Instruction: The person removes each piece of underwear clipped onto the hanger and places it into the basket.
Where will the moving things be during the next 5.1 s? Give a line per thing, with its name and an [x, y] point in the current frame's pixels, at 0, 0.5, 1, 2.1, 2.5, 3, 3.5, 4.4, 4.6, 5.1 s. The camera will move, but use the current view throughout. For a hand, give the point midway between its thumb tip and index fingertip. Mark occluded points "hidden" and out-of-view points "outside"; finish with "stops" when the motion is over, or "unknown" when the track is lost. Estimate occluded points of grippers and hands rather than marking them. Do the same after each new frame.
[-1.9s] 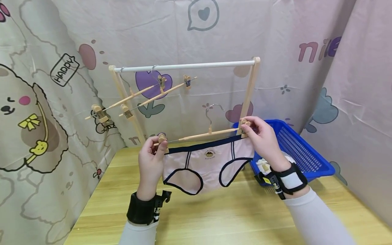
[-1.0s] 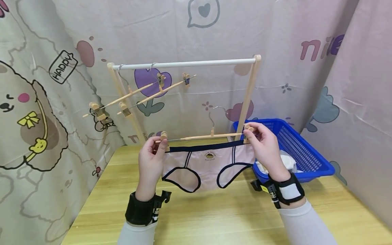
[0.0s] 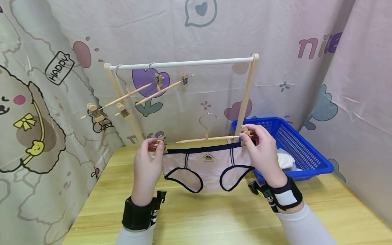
pink underwear with navy trim: [209, 167] [211, 174] [211, 177] [213, 180] [213, 179] [213, 180] [204, 196] stops
wooden clip hanger: [206, 139] [201, 146] [197, 152] [196, 158] [196, 158] [196, 159] [197, 159] [201, 160] [202, 162] [203, 167]
left hand: [161, 142] [180, 145] [198, 152] [201, 160] [201, 161] [202, 161] [202, 161] [205, 161] [205, 158] [208, 161]
right hand: [246, 131] [241, 138] [234, 143] [230, 149] [231, 149] [231, 149] [231, 150] [213, 166] [205, 169] [205, 171]

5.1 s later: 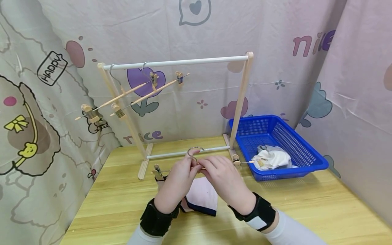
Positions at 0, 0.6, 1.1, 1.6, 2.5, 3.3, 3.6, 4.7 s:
pink underwear with navy trim: [201, 195] [201, 195] [195, 192] [190, 189] [190, 191] [191, 192] [191, 192] [192, 201]
wooden clip hanger: [200, 166] [203, 168] [211, 161] [218, 156] stops
left hand: [204, 160] [206, 164] [180, 151] [175, 149] [178, 148] [179, 150] stops
right hand: [202, 170] [206, 171] [214, 163] [218, 158] [219, 158] [219, 158] [219, 157] [221, 155]

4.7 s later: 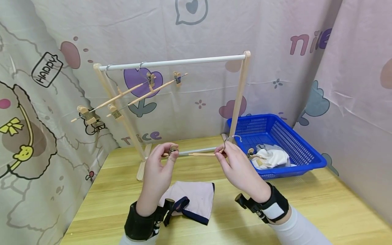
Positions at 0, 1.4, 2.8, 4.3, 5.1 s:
pink underwear with navy trim: [190, 201] [190, 201] [185, 208] [180, 209] [186, 200]
wooden clip hanger: [219, 154] [218, 153] [192, 123] [186, 115] [184, 115]
left hand: [180, 151] [176, 151] [149, 140] [143, 133] [143, 132]
right hand: [219, 155] [219, 152] [179, 207] [178, 211] [186, 200]

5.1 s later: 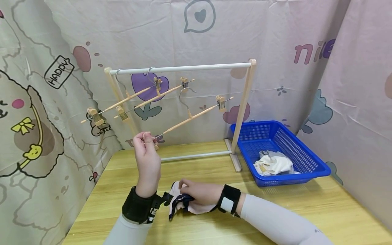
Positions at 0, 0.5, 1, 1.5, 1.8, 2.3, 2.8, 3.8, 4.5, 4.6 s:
pink underwear with navy trim: [189, 203] [196, 192] [207, 178] [221, 162] [234, 153] [251, 144] [263, 139] [268, 153] [267, 156] [266, 158]
wooden clip hanger: [190, 118] [187, 118] [186, 116] [184, 115] [184, 115] [182, 116] [181, 115] [183, 115] stops
left hand: [149, 134] [146, 134] [144, 133] [142, 133] [143, 133] [141, 135] [139, 134] [141, 133] [142, 130] [141, 130]
right hand: [189, 204] [196, 191] [206, 172] [220, 156] [235, 145] [256, 135] [273, 132] [275, 147] [272, 156] [271, 157]

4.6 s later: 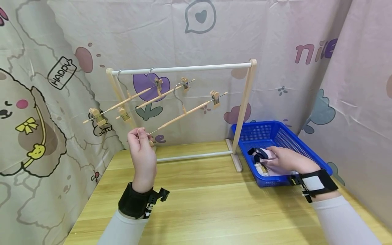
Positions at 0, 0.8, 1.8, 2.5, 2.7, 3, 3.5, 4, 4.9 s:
wooden clip hanger: [185, 114] [186, 111] [179, 96] [177, 93] [177, 92] [178, 93] [179, 96] stops
left hand: [142, 130] [142, 126] [138, 112] [140, 108] [141, 107] [142, 106] [144, 107] [146, 108] [142, 103]
right hand: [272, 158] [272, 162] [264, 150] [251, 156] [250, 156] [250, 158] [249, 159] [248, 159] [245, 160]

